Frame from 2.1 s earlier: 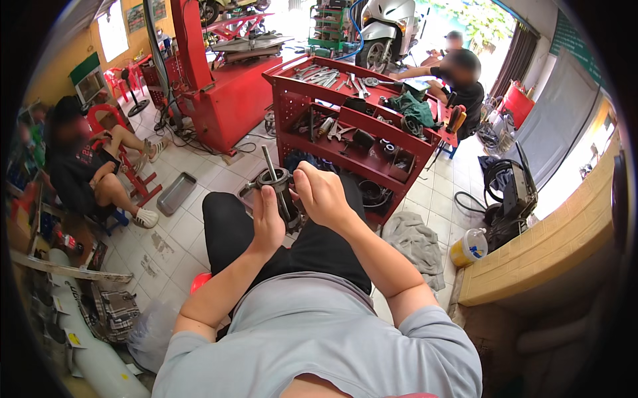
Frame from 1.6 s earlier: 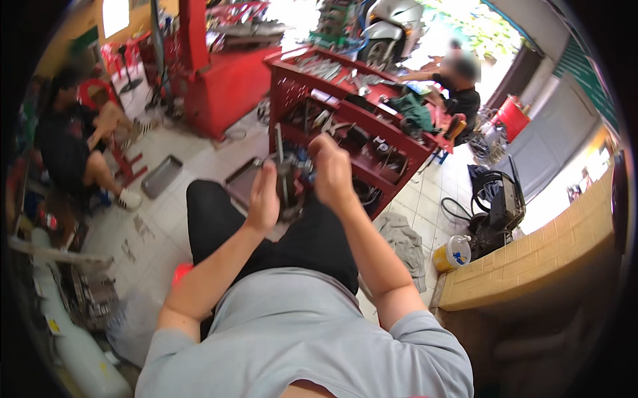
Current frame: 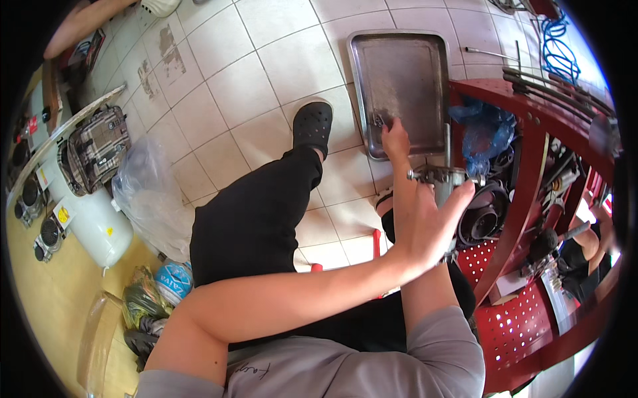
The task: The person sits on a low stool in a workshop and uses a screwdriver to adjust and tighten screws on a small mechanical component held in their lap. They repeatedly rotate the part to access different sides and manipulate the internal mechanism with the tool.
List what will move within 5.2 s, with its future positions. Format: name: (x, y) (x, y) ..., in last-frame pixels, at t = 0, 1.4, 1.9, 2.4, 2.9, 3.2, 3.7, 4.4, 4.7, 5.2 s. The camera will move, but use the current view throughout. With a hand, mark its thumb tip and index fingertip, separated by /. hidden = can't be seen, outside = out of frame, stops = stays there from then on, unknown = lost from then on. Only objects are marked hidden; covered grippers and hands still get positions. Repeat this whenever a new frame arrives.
metal bearing puller assembly: (446, 189) (436, 193) (439, 205) (443, 212) (448, 203) (450, 201) (444, 159) (373, 312) (359, 343) (347, 389)
left hand: (467, 184)/(455, 193) (451, 174)/(446, 185) (457, 194)/(451, 200) (459, 217)/(438, 215) (465, 206)/(444, 209) (462, 207)/(449, 203) (464, 177)/(457, 165) (397, 321)/(401, 317) (378, 352)/(382, 352) (361, 397)/(365, 395)
right hand: (379, 124)/(386, 119) (399, 121)/(397, 123) (410, 133)/(408, 133) (391, 120)/(397, 120) (387, 122)/(394, 123) (390, 122)/(396, 123) (440, 128)/(440, 125) (387, 360)/(399, 354) (360, 386)/(372, 382) outside

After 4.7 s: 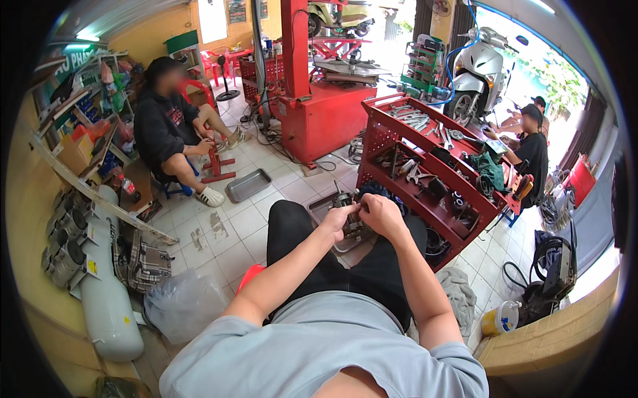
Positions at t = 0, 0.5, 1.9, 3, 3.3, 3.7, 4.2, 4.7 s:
metal bearing puller assembly: (347, 209) (359, 213) (353, 226) (349, 219) stops
left hand: (355, 203)/(357, 203) (367, 205)/(369, 206) (363, 220)/(370, 223) (359, 204)/(359, 203) (358, 205)/(359, 202) (358, 207)/(359, 200) stops
right hand: (363, 208)/(366, 205) (378, 199)/(370, 191) (370, 211)/(366, 190) (374, 207)/(374, 203) (373, 208)/(373, 203) (376, 206)/(374, 202) (376, 208)/(370, 204) (375, 210)/(375, 201)

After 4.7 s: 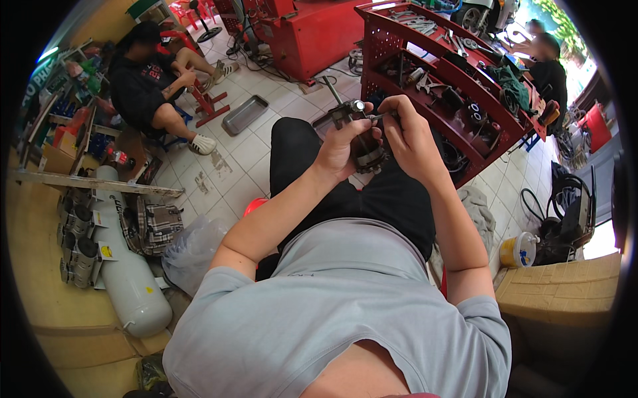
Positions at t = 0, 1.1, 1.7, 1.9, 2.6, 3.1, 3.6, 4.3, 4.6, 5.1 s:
metal bearing puller assembly: (357, 131) (351, 124) (342, 117) (345, 118) (340, 116) stops
left hand: (365, 120)/(369, 106) (371, 118)/(365, 105) (360, 107)/(354, 96) (366, 112)/(358, 98) (363, 108)/(354, 96) (366, 117)/(355, 95) (366, 117)/(358, 97) (362, 109)/(355, 96) (363, 110)/(356, 94) (355, 103)/(353, 100)
right hand: (386, 120)/(385, 109) (387, 107)/(386, 119) (381, 111)/(383, 123) (381, 110)/(383, 119) (383, 121)/(383, 123) (389, 114)/(387, 124) (393, 114)/(389, 124) (390, 118)/(390, 122) (390, 116)/(379, 111) (383, 122)/(372, 99)

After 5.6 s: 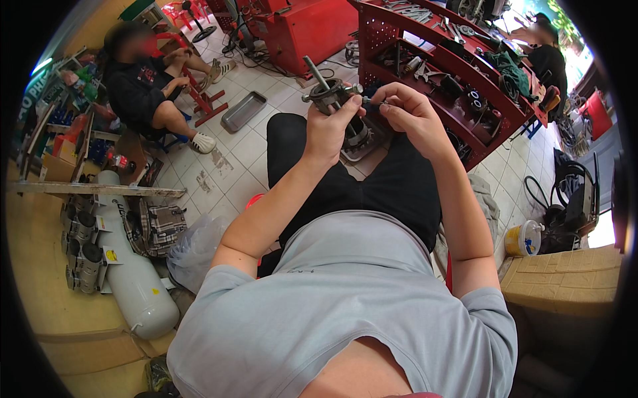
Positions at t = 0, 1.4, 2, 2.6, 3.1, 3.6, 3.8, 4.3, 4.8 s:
left hand: (355, 96)/(353, 92) (360, 99)/(353, 89) (361, 101)/(353, 89) (355, 95)/(350, 87) (357, 97)/(352, 87) (356, 95)/(350, 86) (361, 90)/(358, 82) (358, 112)/(353, 98) (358, 110)/(351, 96)
right hand: (383, 109)/(367, 91) (386, 104)/(382, 93) (383, 104)/(371, 91) (381, 107)/(370, 94) (384, 108)/(370, 96) (383, 105)/(374, 101) (391, 98)/(385, 101) (389, 117)/(387, 111) (387, 123)/(376, 107)

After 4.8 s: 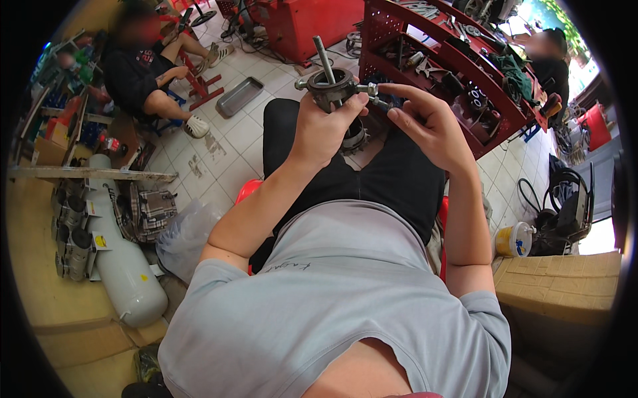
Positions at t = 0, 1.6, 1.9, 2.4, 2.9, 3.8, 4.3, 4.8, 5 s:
metal bearing puller assembly: (336, 99) (337, 99) (337, 98) (350, 104) (346, 102) (342, 101) (357, 111) (364, 131) (361, 128)
long steel bolt: (380, 103) (377, 101) (377, 100) (382, 102) (381, 108) (378, 105) (384, 100) (399, 84) (393, 89)
left hand: (365, 97)/(358, 83) (363, 94)/(354, 81) (362, 94)/(354, 81) (373, 107)/(369, 94) (369, 104)/(363, 92) (365, 100)/(361, 92) (373, 106)/(374, 109) (372, 119)/(371, 123) (365, 115)/(365, 119)
right hand: (393, 113)/(383, 96) (399, 123)/(386, 103) (405, 126)/(395, 119) (393, 100)/(392, 118) (391, 101)/(386, 106) (388, 114)/(382, 103) (393, 99)/(393, 113) (402, 82)/(395, 94) (397, 87)/(386, 95)

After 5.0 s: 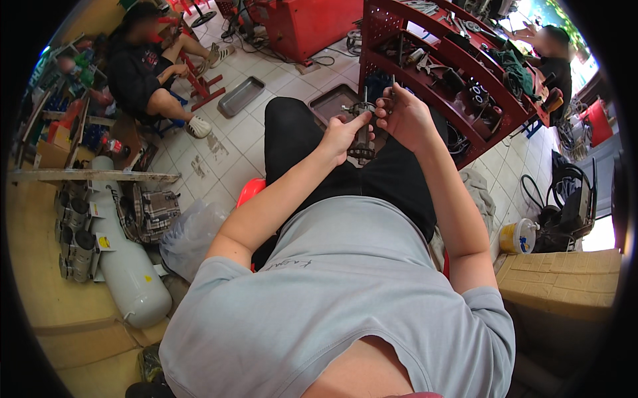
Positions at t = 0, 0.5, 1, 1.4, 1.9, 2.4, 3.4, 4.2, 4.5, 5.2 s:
metal bearing puller assembly: (362, 125) (355, 127) (360, 118) (374, 130) (368, 119) (368, 117) (375, 109) (370, 110) stops
long steel bolt: (393, 86) (343, 111) (326, 133) (379, 91) (382, 96) (384, 89) (398, 81) stops
left hand: (366, 113)/(366, 117) (358, 122)/(367, 124) (350, 115)/(369, 113) (362, 114)/(375, 121) (356, 118)/(365, 115) (354, 110)/(363, 110) (362, 102)/(366, 101) stops
right hand: (396, 84)/(386, 92) (344, 118)/(345, 124) (335, 140)/(344, 136) (380, 100)/(390, 109) (366, 122)/(388, 113) (367, 108)/(375, 105) (375, 99)/(389, 98) (372, 101)/(385, 99) stops

